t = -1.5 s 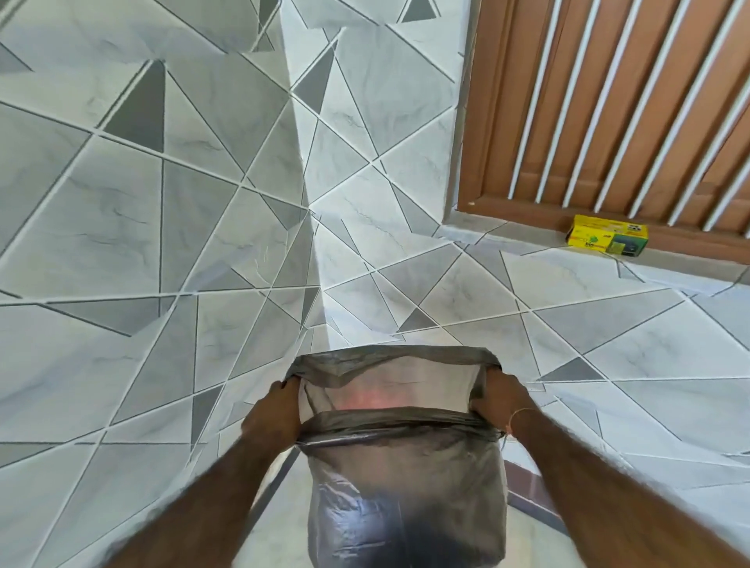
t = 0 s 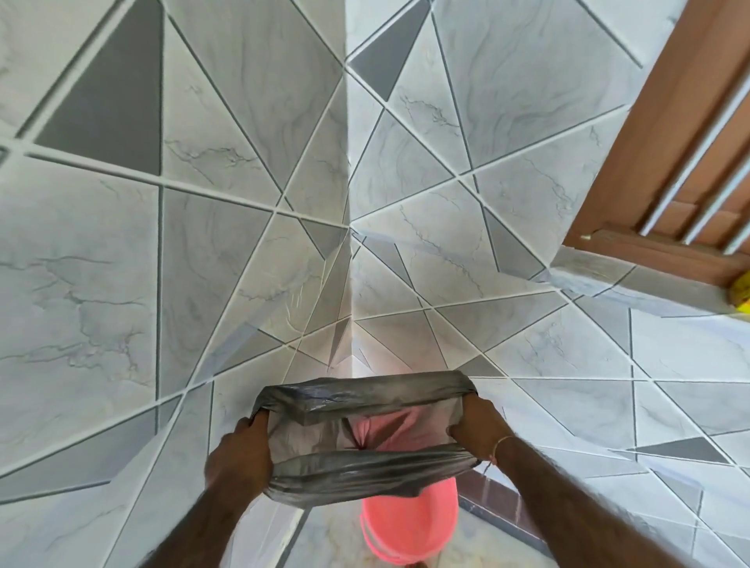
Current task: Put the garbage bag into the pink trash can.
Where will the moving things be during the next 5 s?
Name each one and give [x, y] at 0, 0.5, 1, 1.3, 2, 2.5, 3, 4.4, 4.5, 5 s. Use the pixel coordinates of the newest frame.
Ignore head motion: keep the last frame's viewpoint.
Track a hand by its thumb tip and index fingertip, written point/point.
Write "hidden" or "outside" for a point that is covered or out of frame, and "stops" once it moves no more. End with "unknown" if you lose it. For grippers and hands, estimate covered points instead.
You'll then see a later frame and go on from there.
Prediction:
translucent black garbage bag: [366, 437] [358, 474] [388, 480] [407, 454] [412, 456] [415, 449] [414, 456] [411, 468] [409, 472] [412, 514]
left hand: [265, 451]/[266, 410] [257, 494]/[275, 453] [297, 498]/[301, 454] [335, 470]/[327, 428] [369, 482]/[367, 459] [390, 471]/[387, 453] [391, 475]/[386, 455] [371, 491]/[365, 463] [370, 496]/[364, 467] [358, 540]/[355, 515]
right hand: [450, 427]/[461, 407] [423, 489]/[438, 472] [463, 461]/[470, 429] [474, 433]/[476, 426] [452, 448]/[446, 429] [440, 448]/[443, 430] [438, 452]/[438, 441] [454, 468]/[453, 434] [451, 480]/[449, 440] [459, 527]/[467, 507]

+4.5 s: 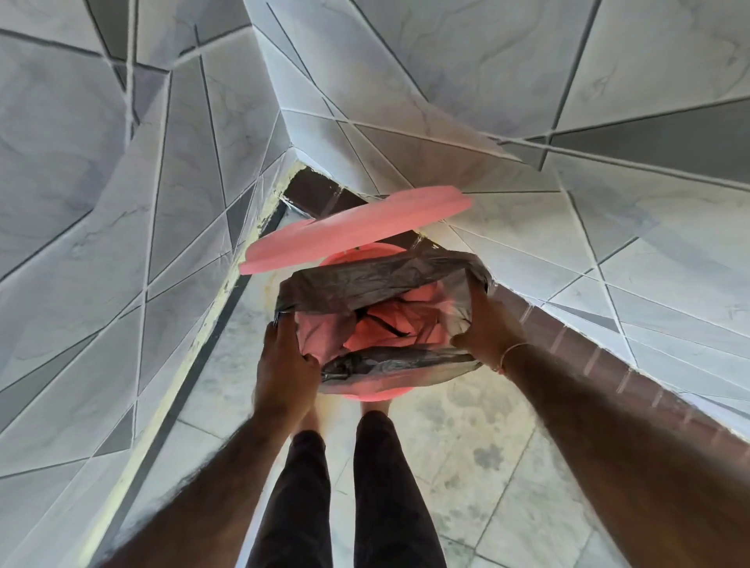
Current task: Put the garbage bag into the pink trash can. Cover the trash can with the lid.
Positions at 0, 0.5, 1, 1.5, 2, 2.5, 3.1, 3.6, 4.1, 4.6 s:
translucent black garbage bag: [382, 322] [378, 352] [371, 329] [369, 318] stops
pink trash can lid: [356, 228] [356, 228] [356, 228] [356, 228] [356, 228] [356, 228] [356, 228] [356, 228] [369, 295] [365, 329]
left hand: [303, 363]/[294, 310] [290, 393]/[286, 357] [287, 345]/[277, 311] [299, 276]/[296, 279] [321, 259]/[324, 268] [353, 316]/[358, 328] [319, 271]/[316, 273] [258, 280]/[273, 280] [272, 289]/[275, 282] [318, 350]/[293, 318]
right hand: [456, 339]/[470, 267] [448, 382]/[465, 350] [442, 326]/[445, 299] [415, 265]/[411, 265] [410, 233]/[408, 250] [388, 317]/[376, 318] [423, 258]/[427, 264] [473, 242]/[454, 254] [481, 250]/[473, 246] [414, 334]/[435, 304]

